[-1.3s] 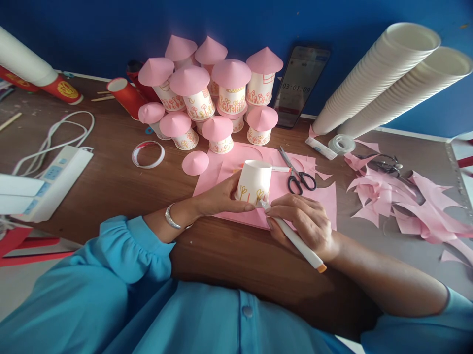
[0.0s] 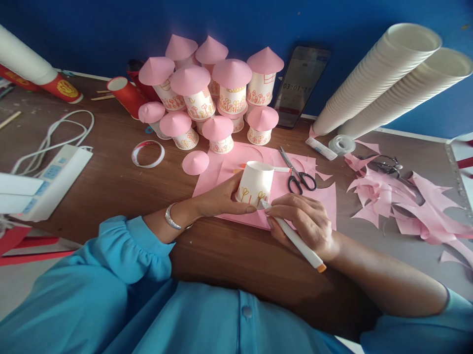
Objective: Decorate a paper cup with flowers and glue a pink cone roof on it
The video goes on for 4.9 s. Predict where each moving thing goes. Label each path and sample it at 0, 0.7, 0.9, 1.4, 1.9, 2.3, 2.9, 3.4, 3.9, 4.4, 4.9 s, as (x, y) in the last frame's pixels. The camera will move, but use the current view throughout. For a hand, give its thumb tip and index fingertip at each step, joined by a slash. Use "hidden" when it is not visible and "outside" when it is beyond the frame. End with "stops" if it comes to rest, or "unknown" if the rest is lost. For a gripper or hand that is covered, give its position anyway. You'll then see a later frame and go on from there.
white paper cup with drawn flowers: (256, 185) (256, 185) (255, 184) (252, 181) (253, 180) (251, 178) stops
white marker with orange end: (294, 238) (294, 239) (294, 239) (299, 239) (286, 241) (293, 239) (289, 239) (293, 233) (291, 233) (293, 227) (293, 228)
left hand: (260, 210)/(262, 181) (261, 212)/(263, 183) (259, 210)/(263, 183) (256, 207)/(264, 182) (253, 211)/(263, 185) (252, 204)/(261, 184) (254, 205)/(260, 180) (257, 206)/(262, 176) (256, 204)/(262, 173) (259, 204)/(261, 176) (260, 203)/(261, 184)
right hand: (271, 214)/(266, 214) (269, 216)/(267, 216) (269, 215)/(267, 217) (275, 219)/(273, 218) (263, 227)/(262, 224) (267, 224)/(268, 218) (265, 225)/(266, 220) (269, 216)/(268, 213) (267, 216)/(267, 212) (270, 213)/(267, 206) (267, 213)/(268, 207)

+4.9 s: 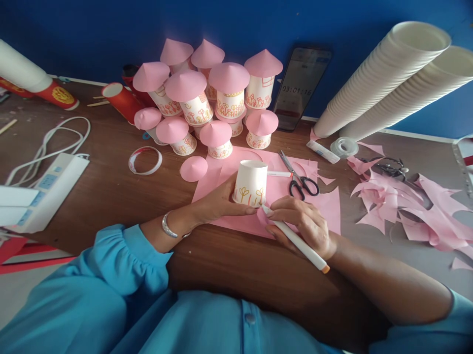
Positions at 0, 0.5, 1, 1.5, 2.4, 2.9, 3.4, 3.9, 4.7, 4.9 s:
left hand: (261, 212)/(261, 191) (262, 211)/(261, 176) (265, 215)/(263, 177) (266, 214)/(262, 176) (266, 215)/(259, 186) (265, 215)/(260, 185) (266, 215)/(261, 182) (266, 215)/(261, 182) (259, 212)/(259, 180) (250, 205)/(259, 177)

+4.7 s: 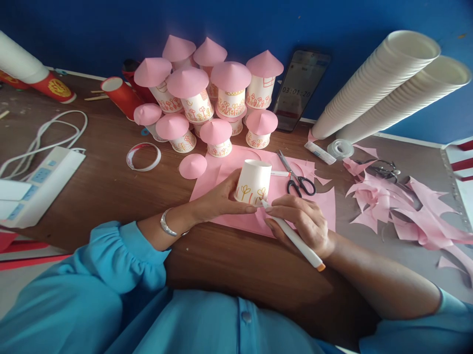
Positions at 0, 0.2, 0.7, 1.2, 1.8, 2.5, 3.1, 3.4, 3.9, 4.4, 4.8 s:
white paper cup with drawn flowers: (253, 183) (251, 180) (242, 171) (240, 168) (246, 190) (251, 213) stops
white marker with orange end: (293, 237) (299, 233) (295, 212) (286, 192) (282, 188) (300, 189) (296, 187) (290, 186) (289, 187) (269, 168) (262, 164)
orange marker cap: hidden hidden hidden hidden (236, 166) (234, 171) (251, 177) (253, 181) (255, 183) (238, 167) (236, 168)
left hand: (258, 210)/(259, 179) (249, 203)/(259, 175) (240, 200)/(246, 168) (243, 196)/(242, 159) unknown
right hand: (269, 216)/(268, 214) (275, 218)/(275, 210) (277, 204)/(276, 192) (276, 189)/(272, 171) (286, 177)/(273, 171) (285, 184)/(280, 166) (278, 184)/(277, 183) (275, 185)/(271, 186) (273, 183)/(271, 189) (286, 179)/(276, 164) (281, 172)/(272, 168)

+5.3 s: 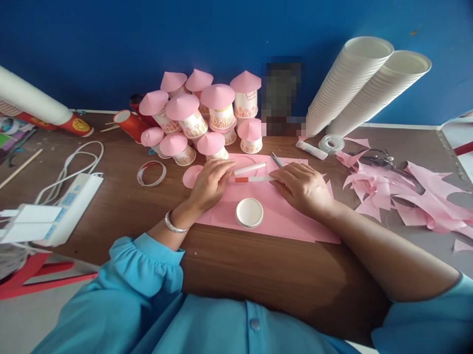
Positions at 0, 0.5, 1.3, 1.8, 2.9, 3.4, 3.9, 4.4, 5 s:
white paper cup with drawn flowers: (250, 212) (250, 212) (250, 212) (238, 192) (242, 193) stops
white marker with red end: (262, 179) (270, 178) (292, 153) (299, 167) (286, 240) stops
left hand: (230, 174)/(237, 166) (243, 186)/(244, 181) (243, 233)/(258, 190) (233, 178)/(252, 182) (242, 185)/(254, 178) stops
right hand: (274, 180)/(269, 180) (272, 178)/(273, 176) (301, 153)/(303, 161) (299, 165)/(294, 162) (262, 226)/(260, 224) (260, 222)/(260, 223) stops

